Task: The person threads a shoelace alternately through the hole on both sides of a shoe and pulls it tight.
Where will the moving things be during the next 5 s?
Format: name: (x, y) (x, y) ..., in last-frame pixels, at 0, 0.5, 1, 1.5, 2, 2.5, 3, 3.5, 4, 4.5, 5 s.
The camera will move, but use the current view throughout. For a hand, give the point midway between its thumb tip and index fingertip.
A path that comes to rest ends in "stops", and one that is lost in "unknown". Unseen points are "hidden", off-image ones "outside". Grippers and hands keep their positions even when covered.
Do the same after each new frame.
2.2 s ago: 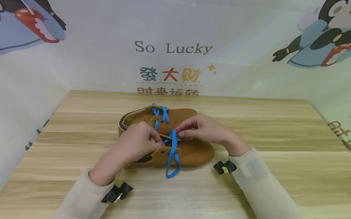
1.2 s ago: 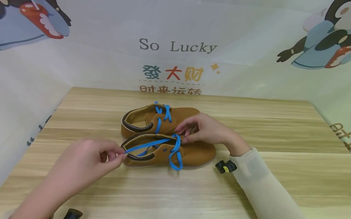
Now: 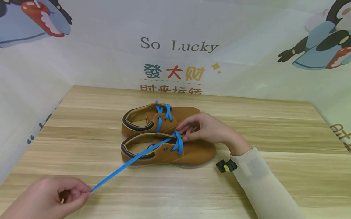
blue shoelace: (155, 148) (148, 152) (145, 154) (151, 151) (153, 147) (162, 126) (164, 130) (165, 134) (165, 134) (167, 140) (165, 140)
left hand: (92, 191) (81, 206) (93, 215) (128, 182) (154, 131) (162, 130) (163, 137) (162, 142) (162, 141) (153, 145) (156, 152)
right hand: (176, 134) (176, 134) (176, 134) (176, 134) (167, 142) (167, 146) (167, 147) (167, 147) (167, 147) (170, 146) (165, 158)

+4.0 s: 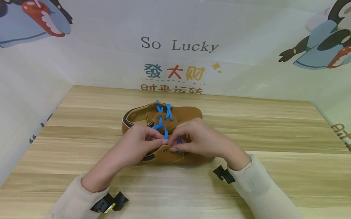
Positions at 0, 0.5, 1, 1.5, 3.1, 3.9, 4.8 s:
blue shoelace: (166, 134) (167, 139) (166, 139) (165, 141) (165, 159) (166, 158) (167, 152)
left hand: (163, 141) (153, 145) (156, 151) (159, 147) (157, 140) (152, 143) (138, 126)
right hand: (167, 146) (170, 145) (165, 157) (169, 162) outside (168, 204) (163, 165)

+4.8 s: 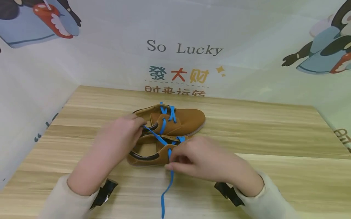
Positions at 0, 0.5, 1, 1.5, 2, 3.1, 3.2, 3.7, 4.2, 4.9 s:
left hand: (142, 127) (151, 121) (156, 118) (158, 126) (161, 132) (166, 141) (166, 141) (166, 140) (164, 134) (164, 133)
right hand: (167, 165) (173, 140) (171, 135) (168, 137) (168, 134) (169, 132) (169, 133) (168, 133) (172, 122) (169, 129)

